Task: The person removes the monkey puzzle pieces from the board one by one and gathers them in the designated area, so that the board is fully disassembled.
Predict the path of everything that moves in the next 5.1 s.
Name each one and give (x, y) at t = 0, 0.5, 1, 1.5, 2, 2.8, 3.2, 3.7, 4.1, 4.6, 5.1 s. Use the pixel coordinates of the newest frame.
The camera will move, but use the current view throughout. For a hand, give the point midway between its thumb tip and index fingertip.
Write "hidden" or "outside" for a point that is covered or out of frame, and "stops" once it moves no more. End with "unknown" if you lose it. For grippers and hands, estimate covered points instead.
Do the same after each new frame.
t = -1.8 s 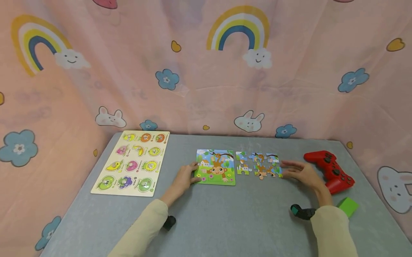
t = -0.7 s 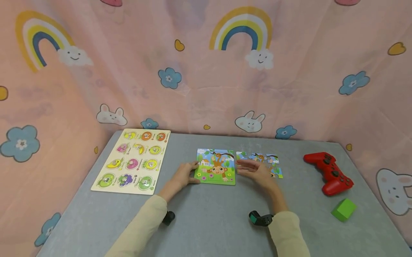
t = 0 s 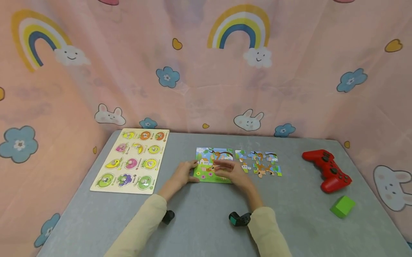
green jigsaw corner piece with flowers: (201, 175) (201, 175) (201, 175) (202, 172) (202, 173) (206, 172) (215, 173) (227, 174) (239, 177) (243, 181) (242, 181)
right hand: (221, 166) (213, 169) (211, 172) (210, 172) (209, 172) (220, 171) (228, 172) (237, 173) (248, 176) (251, 178) (250, 180)

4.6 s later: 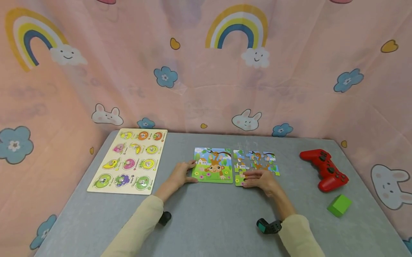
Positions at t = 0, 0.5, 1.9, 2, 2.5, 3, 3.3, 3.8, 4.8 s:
right hand: (249, 178) (248, 180) (240, 170) (236, 170) (227, 169) (221, 172) (221, 173) (219, 173) (229, 172)

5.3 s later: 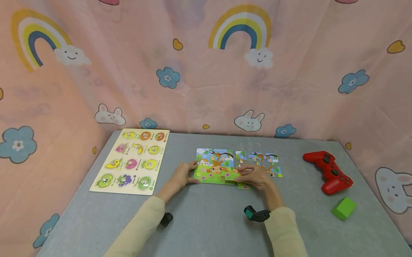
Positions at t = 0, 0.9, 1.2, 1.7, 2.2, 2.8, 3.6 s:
green jigsaw edge piece: (230, 176) (257, 184) (262, 185) stops
right hand: (241, 174) (266, 182) (271, 184) (272, 184) (266, 174) (242, 170) (232, 174)

